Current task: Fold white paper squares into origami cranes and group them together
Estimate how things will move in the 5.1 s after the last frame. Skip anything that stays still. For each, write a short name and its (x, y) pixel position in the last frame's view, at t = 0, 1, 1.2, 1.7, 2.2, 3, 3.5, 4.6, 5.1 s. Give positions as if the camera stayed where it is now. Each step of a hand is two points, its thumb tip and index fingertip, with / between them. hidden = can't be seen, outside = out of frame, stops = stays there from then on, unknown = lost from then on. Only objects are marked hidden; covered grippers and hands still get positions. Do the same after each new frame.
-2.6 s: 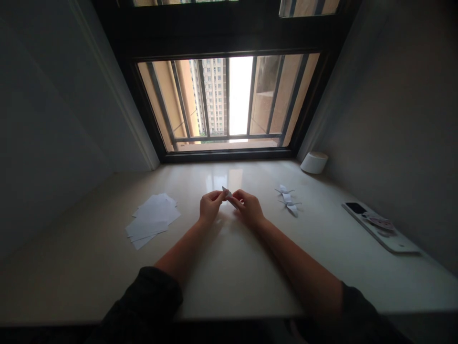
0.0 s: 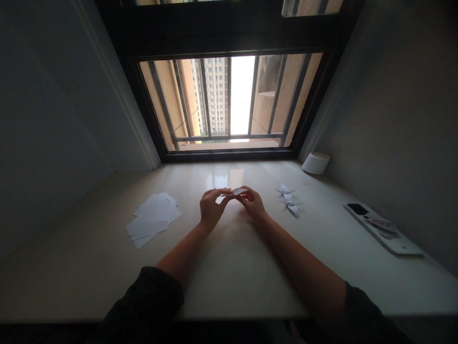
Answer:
white origami crane: (237, 192) (232, 195) (232, 197) (231, 197) (229, 195) stops
left hand: (234, 197)/(234, 193) (233, 195)/(232, 193) (232, 195)/(233, 196) (230, 193)/(231, 195) (232, 195)/(232, 198) (228, 191)/(228, 196) (226, 189)/(227, 193) stops
right hand: (235, 194)/(235, 194) (235, 193)/(233, 196) (233, 195)/(232, 198) (233, 195)/(232, 199) (231, 200)/(230, 202) (229, 202)/(228, 207) (229, 201)/(228, 205) (233, 196)/(229, 199) (230, 203)/(229, 193)

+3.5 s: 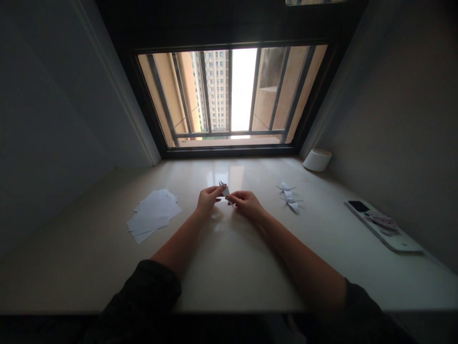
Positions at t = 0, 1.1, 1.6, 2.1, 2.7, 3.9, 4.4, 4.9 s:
right hand: (228, 197)/(227, 201) (232, 192)/(228, 196) (229, 199)/(229, 189) (229, 197)/(228, 192) (232, 200)/(228, 199) (233, 192)/(230, 192) (234, 190)/(234, 189) (232, 193)/(232, 194)

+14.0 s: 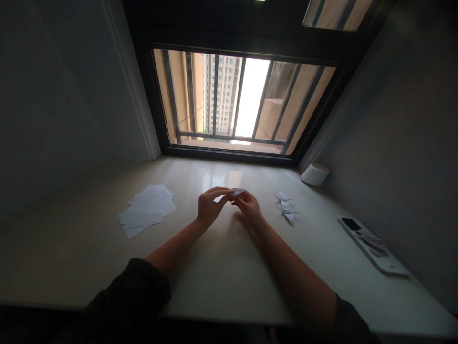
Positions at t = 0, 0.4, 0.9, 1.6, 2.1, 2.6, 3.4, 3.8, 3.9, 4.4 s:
left hand: (232, 196)/(234, 192) (231, 193)/(232, 191) (228, 191)/(230, 192) (228, 191)/(227, 188) (230, 192)/(228, 190) (238, 202)/(237, 200) (237, 201)/(235, 204) (236, 201)/(235, 200) stops
right hand: (233, 196)/(233, 193) (234, 195)/(234, 190) (234, 194)/(235, 192) (234, 194)/(234, 191) (235, 194)/(234, 194) (236, 194)/(236, 188) (236, 192)/(235, 194) (241, 191)/(238, 192) (241, 190)/(238, 191) (238, 192)/(236, 193)

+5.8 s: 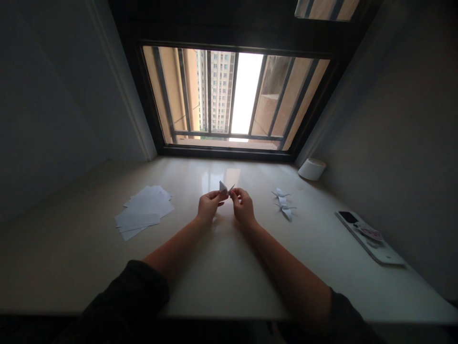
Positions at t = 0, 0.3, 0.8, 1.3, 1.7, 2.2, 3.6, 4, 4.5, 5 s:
right hand: (232, 193)/(230, 195) (232, 192)/(230, 194) (232, 193)/(231, 196) (235, 190)/(232, 191) (236, 190)/(234, 186) (235, 192)/(234, 188) (235, 190)/(233, 190) (235, 190)/(234, 191) (235, 190)/(235, 193) (237, 188)/(236, 188)

